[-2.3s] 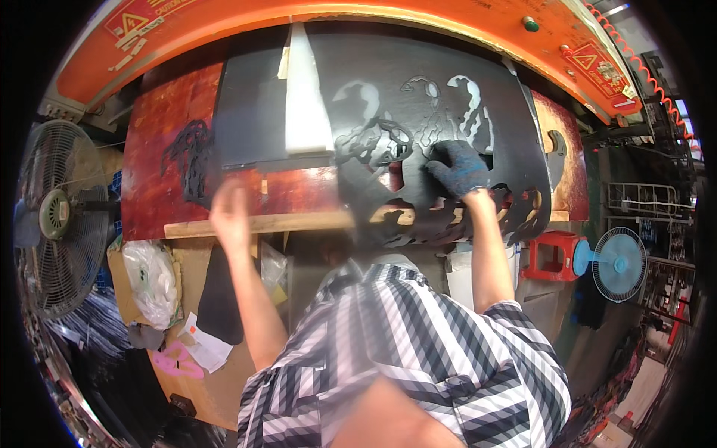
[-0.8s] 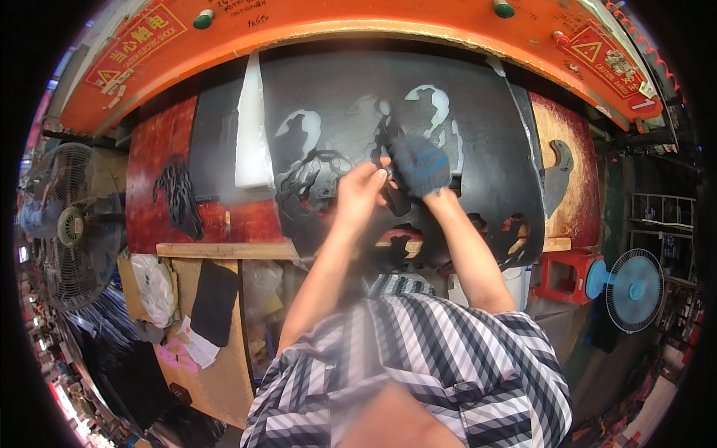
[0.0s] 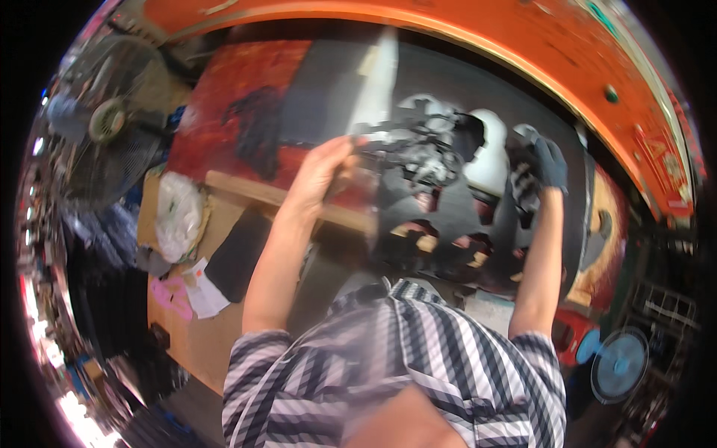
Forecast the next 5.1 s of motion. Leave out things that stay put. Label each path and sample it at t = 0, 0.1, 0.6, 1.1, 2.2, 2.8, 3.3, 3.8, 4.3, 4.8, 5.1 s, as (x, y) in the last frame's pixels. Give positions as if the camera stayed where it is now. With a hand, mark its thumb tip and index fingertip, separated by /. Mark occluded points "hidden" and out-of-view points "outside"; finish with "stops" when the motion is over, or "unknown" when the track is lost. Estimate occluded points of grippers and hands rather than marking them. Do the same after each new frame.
large glossy black sheet: (476, 179) (480, 188) (497, 186) (495, 191) (496, 194) (500, 184) (497, 179) (497, 179) (497, 179) (534, 198) (551, 203)
black strappy cut-out piece: (412, 143) (410, 174) (405, 206) (239, 127) hidden hidden hidden hidden hidden hidden hidden
black strappy cut-out piece: (426, 166) (426, 166) (426, 166) (426, 166) (426, 166) (440, 183) (431, 167) (437, 174) (436, 191) (420, 159) (403, 172)
left hand: (361, 138)/(375, 136) (381, 160)/(396, 160) (374, 172)/(382, 176) (208, 125)/(221, 111) (409, 208)/(391, 183) (416, 193)/(403, 164) (428, 207)/(425, 197) (417, 210)/(416, 207) (427, 185)/(423, 183) (422, 202)/(428, 187) (376, 165)/(380, 168)
right hand: (537, 136)/(541, 130) (527, 158)/(538, 146) (508, 137)/(500, 140) (503, 143)/(520, 138) (489, 157)/(484, 151) (478, 207)/(473, 206) (418, 131)/(431, 112) (415, 123)/(424, 102) (444, 171)/(445, 177) (425, 188)/(434, 194) (451, 176)/(453, 177)

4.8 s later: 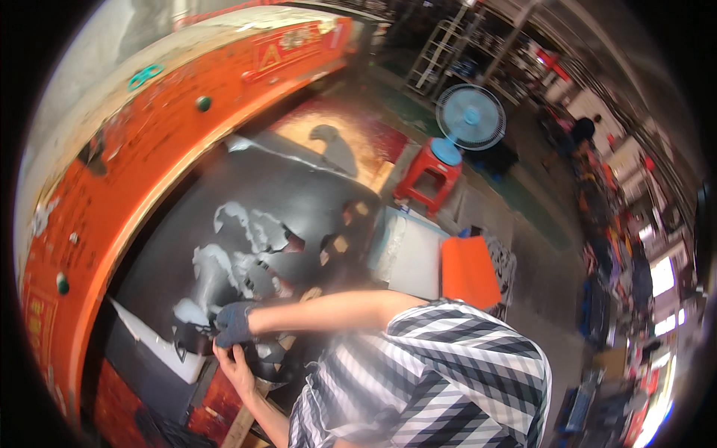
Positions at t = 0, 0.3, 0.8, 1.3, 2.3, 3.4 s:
large glossy black sheet: (247, 246) (247, 243) (225, 277) (219, 286) (205, 319) (233, 266)
black strappy cut-out piece: (198, 337) (205, 359) (198, 342) (198, 401) (169, 442) hidden
left hand: (234, 345)/(224, 335) (196, 381)/(199, 378) (234, 344)/(234, 338) (190, 405)/(197, 397) outside (247, 349)/(232, 347)
right hand: (220, 346)/(228, 335) (209, 333)/(212, 325) (223, 292)/(223, 281) (210, 292)/(218, 291) (128, 395)/(119, 384) (218, 305)/(207, 278)

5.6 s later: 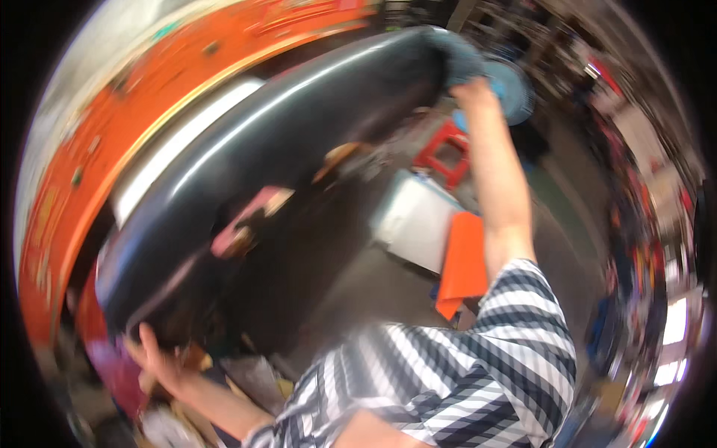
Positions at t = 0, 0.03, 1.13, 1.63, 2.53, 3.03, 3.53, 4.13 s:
large glossy black sheet: (274, 162) (236, 174) (132, 231) (140, 238) (156, 245) (154, 240) (145, 233) (121, 224)
hook-shaped metal cutting die: (220, 155) (220, 155) (220, 155) (220, 155) (220, 155) (220, 155) (231, 156) (149, 135)
left hand: (154, 318)/(141, 299) (144, 327)/(132, 310) (88, 316)/(87, 305) (70, 227)/(68, 227) (75, 278)/(71, 275) (79, 309)/(69, 299) (83, 318)/(73, 315) (84, 305)/(84, 307)
right hand: (441, 44)/(434, 38) (415, 44)/(406, 38) (261, 176)/(263, 177) (225, 109)/(236, 111) (238, 138)/(259, 139) (294, 160)/(306, 156) (280, 155)/(277, 148) (231, 110)/(233, 106)

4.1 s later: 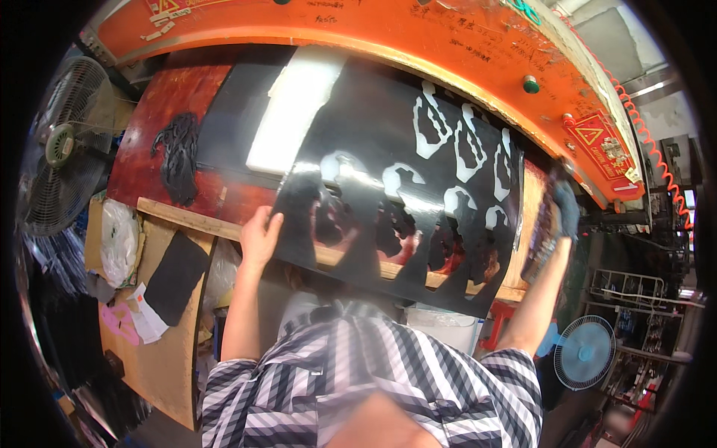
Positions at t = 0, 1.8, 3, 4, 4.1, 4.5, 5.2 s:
large glossy black sheet: (403, 190) (432, 110) (412, 133) (388, 157) (387, 171) (387, 184) (379, 161)
hook-shaped metal cutting die: (544, 224) hidden hidden (385, 130) (417, 155) (393, 158) (429, 161)
red sliding table with wooden edge: (330, 224) (380, 94) (339, 123) (277, 203) stops
left hand: (278, 215)/(274, 213) (335, 85)/(326, 74) (300, 138)/(301, 128) (271, 228)/(257, 217) (268, 232)/(257, 217) (284, 193)/(288, 180) (280, 212)/(282, 191)
right hand: (553, 187)/(552, 178) (487, 131)/(488, 132) (439, 181)/(454, 178) (397, 106)/(408, 95) (414, 126)/(413, 116) (406, 124)/(404, 113) (446, 128)/(439, 120)

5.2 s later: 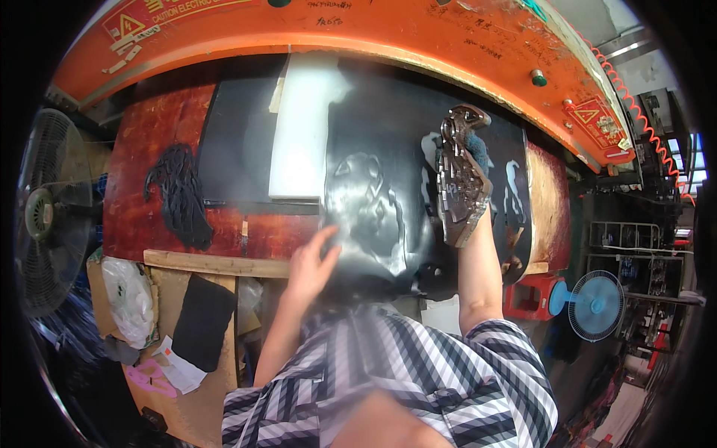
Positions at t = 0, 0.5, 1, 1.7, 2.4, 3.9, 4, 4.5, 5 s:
large glossy black sheet: (420, 185) (405, 189) (405, 189) (440, 121) (434, 129) (422, 193) stops
hook-shaped metal cutting die: (462, 176) (391, 139) (389, 121) hidden hidden (397, 142) (397, 142) (397, 142) (421, 144)
red sliding table with wooden edge: (325, 239) (325, 239) (312, 218) (385, 109) (388, 108) (323, 236) (324, 235) (330, 237) (330, 237)
left hand: (338, 249)/(332, 229) (341, 265)/(330, 245) (338, 227)/(329, 210) (348, 119)/(327, 106) (347, 112)/(327, 102) (341, 252)/(327, 257) (340, 252)/(326, 258) (337, 220)/(328, 212) (340, 227)/(330, 226)
right hand: (466, 141)/(456, 133) (375, 107)/(395, 84) (438, 104)/(435, 100) (494, 107)/(492, 108) (451, 122)/(459, 117) (408, 113)/(414, 113) (442, 118)/(444, 120) (423, 108)/(434, 105) (414, 107)/(414, 97)

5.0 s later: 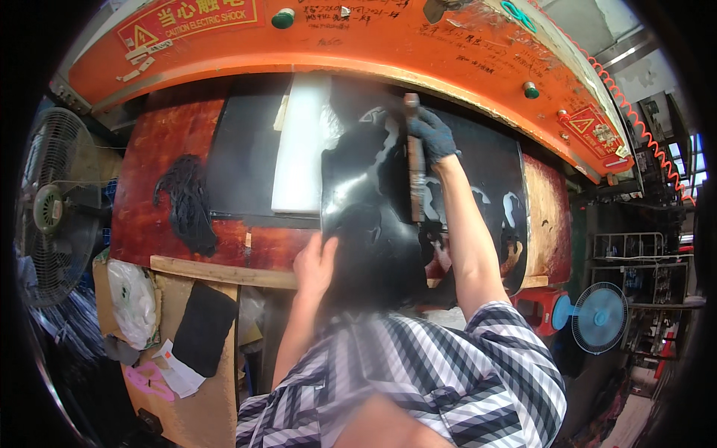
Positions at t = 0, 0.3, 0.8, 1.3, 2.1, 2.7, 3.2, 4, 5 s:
large glossy black sheet: (414, 202) (406, 199) (401, 196) (395, 198) (408, 156) (424, 139) (422, 146) (409, 190) (402, 200)
hook-shaped metal cutting die: (416, 159) (463, 164) (429, 149) (414, 140) hidden hidden hidden (398, 116) (469, 153)
red sliding table with wooden edge: (325, 249) (325, 249) (325, 249) (308, 244) (371, 147) (389, 121) (386, 129) (330, 220) (338, 248)
left hand: (335, 239)/(326, 238) (325, 254)/(312, 262) (323, 264)/(309, 254) (326, 249)/(311, 247) (319, 153)/(307, 150) (334, 109)/(310, 113) (329, 129)/(310, 138) (333, 230)/(310, 227) (307, 250)/(289, 236)
right hand: (409, 122)/(410, 111) (474, 133)/(461, 123) (411, 117)/(420, 100) (443, 127)/(448, 123) (523, 89)/(520, 90) (449, 136)/(451, 138) (444, 151)/(446, 155) (394, 117)/(417, 105) (470, 132)/(462, 122)

